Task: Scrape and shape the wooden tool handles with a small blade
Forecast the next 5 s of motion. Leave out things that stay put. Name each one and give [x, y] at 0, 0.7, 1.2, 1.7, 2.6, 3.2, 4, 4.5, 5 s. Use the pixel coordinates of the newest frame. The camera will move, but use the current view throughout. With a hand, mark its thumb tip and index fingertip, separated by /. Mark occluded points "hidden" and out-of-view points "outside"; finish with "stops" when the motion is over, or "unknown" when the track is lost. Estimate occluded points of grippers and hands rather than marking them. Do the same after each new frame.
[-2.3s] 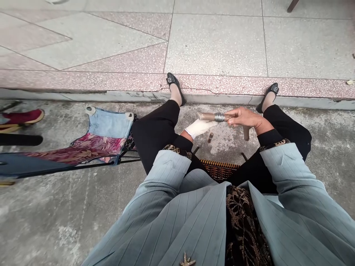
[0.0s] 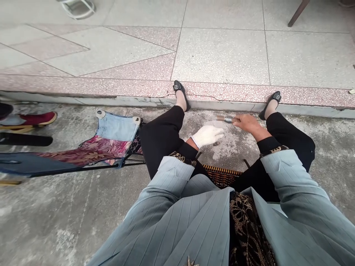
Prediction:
forked wooden handle with grey wrapping: [231, 120] [235, 113] [229, 139] [236, 112] [232, 114] [229, 138] [229, 142] [231, 118] [230, 119]
small flat reddish-brown blade: hidden [215, 149] [209, 143] [211, 146] hidden hidden [211, 143] hidden hidden
right hand: [233, 124]/[233, 122] [233, 118]/[232, 117] [234, 141]/[229, 140] [232, 115]/[232, 114] [231, 118]/[231, 121] [233, 143]/[229, 142] [233, 146]/[231, 145] [233, 123]/[232, 121] [232, 125]/[232, 126]

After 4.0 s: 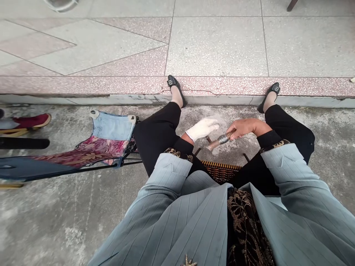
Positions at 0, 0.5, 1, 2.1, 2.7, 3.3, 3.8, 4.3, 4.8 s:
forked wooden handle with grey wrapping: [227, 137] [229, 113] [227, 114] [229, 137] [234, 104] [226, 127] [230, 128] [229, 116] [230, 135]
right hand: [231, 141]/[229, 141] [231, 117]/[230, 116] [229, 120]/[230, 121] [233, 142]/[232, 141] [233, 109]/[232, 107] [230, 133]/[227, 132] [234, 131]/[233, 132] [229, 123]/[228, 122] [234, 137]/[233, 138]

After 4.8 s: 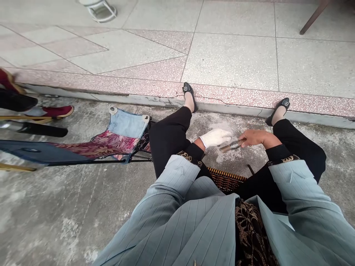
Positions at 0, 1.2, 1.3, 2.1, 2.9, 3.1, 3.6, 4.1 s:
forked wooden handle with grey wrapping: [238, 143] [236, 139] [235, 144] [238, 146] [241, 125] [241, 123] [242, 120] [236, 126]
small flat reddish-brown blade: hidden hidden hidden hidden [221, 140] [223, 142] [227, 149] [225, 139]
right hand: [242, 146]/[240, 147] [240, 143]/[239, 144] [240, 147]/[237, 146] [242, 148]/[239, 148] [242, 131]/[239, 127] [242, 130]/[240, 128] [242, 125]/[242, 126] [236, 130]/[234, 131]

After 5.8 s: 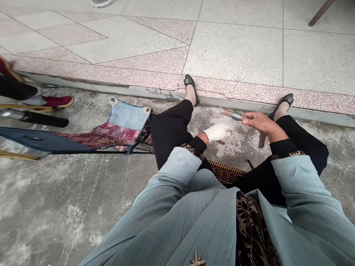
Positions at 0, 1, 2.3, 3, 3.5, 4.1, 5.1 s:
small flat reddish-brown blade: hidden hidden hidden [231, 134] [215, 144] hidden hidden
right hand: [240, 123]/[241, 123] [244, 128]/[243, 127] [246, 126]/[243, 125] [242, 123]/[239, 123] [246, 119]/[245, 118] [239, 123]/[242, 123] [245, 120]/[245, 119]

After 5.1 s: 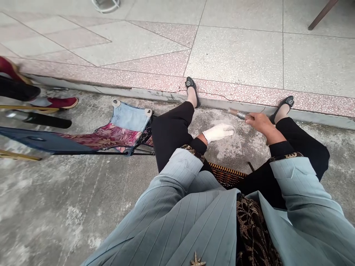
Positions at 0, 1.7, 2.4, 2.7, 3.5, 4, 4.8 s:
forked wooden handle with grey wrapping: [245, 116] [241, 114] [246, 132] [245, 105] [238, 122] [251, 98] [248, 94]
small flat reddish-brown blade: hidden [217, 138] [208, 146] [211, 139] [217, 123] [221, 131] [222, 131]
left hand: [234, 127]/[231, 130] [229, 130]/[228, 133] [233, 118]/[231, 121] [233, 118]/[231, 121] [234, 111]/[233, 113] [246, 118]/[238, 126] [239, 118]/[236, 123]
right hand: [245, 122]/[246, 120] [240, 118]/[240, 119] [250, 136]/[249, 134] [244, 115]/[243, 114] [242, 128]/[238, 127] [253, 104]/[253, 104] [247, 100]/[249, 103]

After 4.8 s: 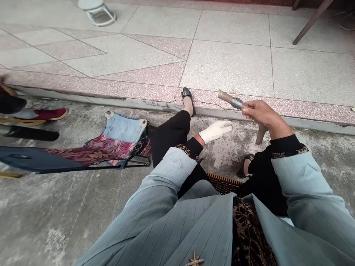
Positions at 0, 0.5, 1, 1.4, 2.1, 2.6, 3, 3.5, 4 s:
forked wooden handle with grey wrapping: [241, 106] [234, 138] [240, 108] [236, 139] [237, 106] [239, 117] [232, 115] [239, 113] [237, 119]
small flat reddish-brown blade: [218, 141] [219, 140] [218, 139] [218, 137] [217, 136] [217, 143] [214, 143] [211, 143] hidden
left hand: [234, 128]/[232, 133] [227, 126]/[228, 128] [234, 131]/[229, 135] [230, 127]/[226, 130] [230, 125]/[228, 130] [228, 126]/[227, 131] [229, 121]/[231, 123] [231, 131]/[229, 133] [233, 130]/[230, 134]
right hand: [241, 111]/[243, 114] [238, 140]/[238, 140] [240, 113]/[241, 113] [241, 143]/[238, 143] [236, 111]/[236, 110] [240, 125]/[236, 124] [233, 122]/[233, 121] [239, 119]/[239, 118] [238, 126]/[238, 126]

